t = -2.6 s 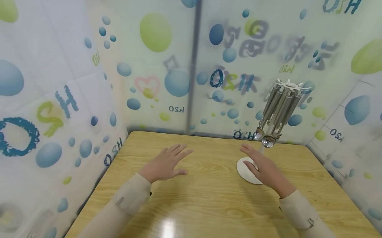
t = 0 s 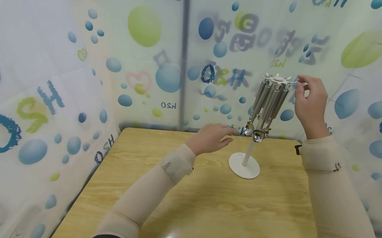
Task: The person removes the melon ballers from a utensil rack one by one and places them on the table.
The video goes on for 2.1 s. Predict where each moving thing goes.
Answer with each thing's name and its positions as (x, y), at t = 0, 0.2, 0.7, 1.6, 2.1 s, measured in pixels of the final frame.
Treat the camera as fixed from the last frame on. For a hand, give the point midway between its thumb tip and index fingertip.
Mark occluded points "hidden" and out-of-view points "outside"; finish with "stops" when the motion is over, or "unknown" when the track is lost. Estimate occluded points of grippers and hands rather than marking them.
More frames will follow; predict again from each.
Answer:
left hand: (232, 138) (235, 136) (238, 125) (255, 107) (260, 103)
right hand: (296, 78) (291, 78) (287, 81) (285, 81) (283, 80)

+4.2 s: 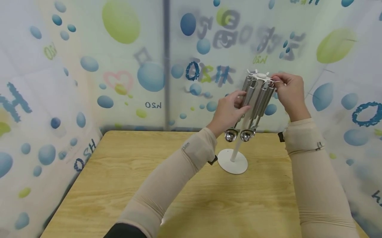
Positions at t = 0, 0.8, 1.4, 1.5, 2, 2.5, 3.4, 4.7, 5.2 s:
steel melon baller with large scoop: (243, 107) (238, 114) (225, 125) (225, 128) (221, 134) (218, 142) (213, 156) (214, 168) (215, 168)
left hand: (246, 100) (238, 106) (226, 113) (226, 114) (221, 121) (217, 129) (211, 141) (210, 155) (211, 157)

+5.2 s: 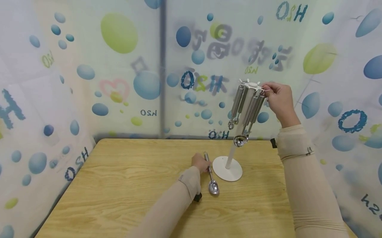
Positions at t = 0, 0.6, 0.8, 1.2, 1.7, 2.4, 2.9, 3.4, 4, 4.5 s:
steel melon baller with large scoop: (210, 173) (210, 174) (210, 174) (212, 175) (215, 182) stops
left hand: (206, 164) (206, 163) (206, 164) (207, 164) (206, 158) (223, 132) (234, 121) (241, 116) (246, 114) (251, 110)

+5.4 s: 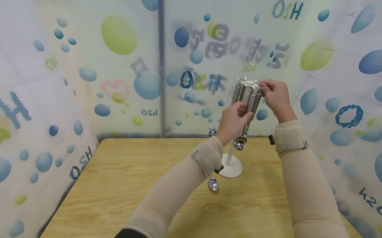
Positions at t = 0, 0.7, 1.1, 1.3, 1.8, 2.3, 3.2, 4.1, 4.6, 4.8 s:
steel melon baller with large scoop: (247, 116) (247, 117) (245, 122) (244, 124) (236, 125) (232, 126) (215, 131) (207, 135) (204, 139) (202, 142)
left hand: (248, 110) (249, 111) (247, 116) (245, 118) (237, 120) (233, 121) (215, 123) (206, 126) (203, 130) (201, 132)

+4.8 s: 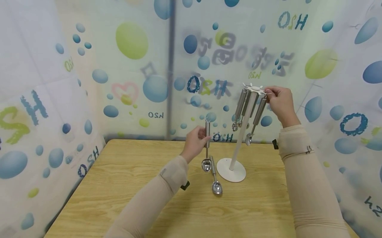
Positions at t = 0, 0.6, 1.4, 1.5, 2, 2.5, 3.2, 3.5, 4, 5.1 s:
steel melon baller with large scoop: (207, 145) (204, 153) (205, 166) (204, 167) (204, 170) (204, 172) (204, 174) (204, 174) (204, 174) (212, 180)
left hand: (206, 134) (204, 143) (202, 154) (202, 155) (201, 159) (200, 163) (200, 167) (200, 167) (200, 168) (223, 144)

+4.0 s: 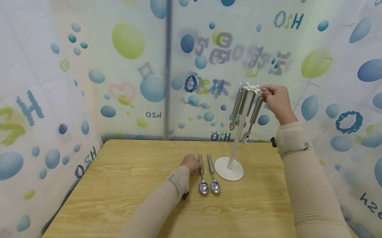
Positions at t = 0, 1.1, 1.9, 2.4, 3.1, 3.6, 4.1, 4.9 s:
steel melon baller with large scoop: (202, 173) (209, 180) stops
left hand: (198, 167) (221, 143) (238, 129) (245, 120) (252, 115) (254, 111) (255, 109) (256, 109)

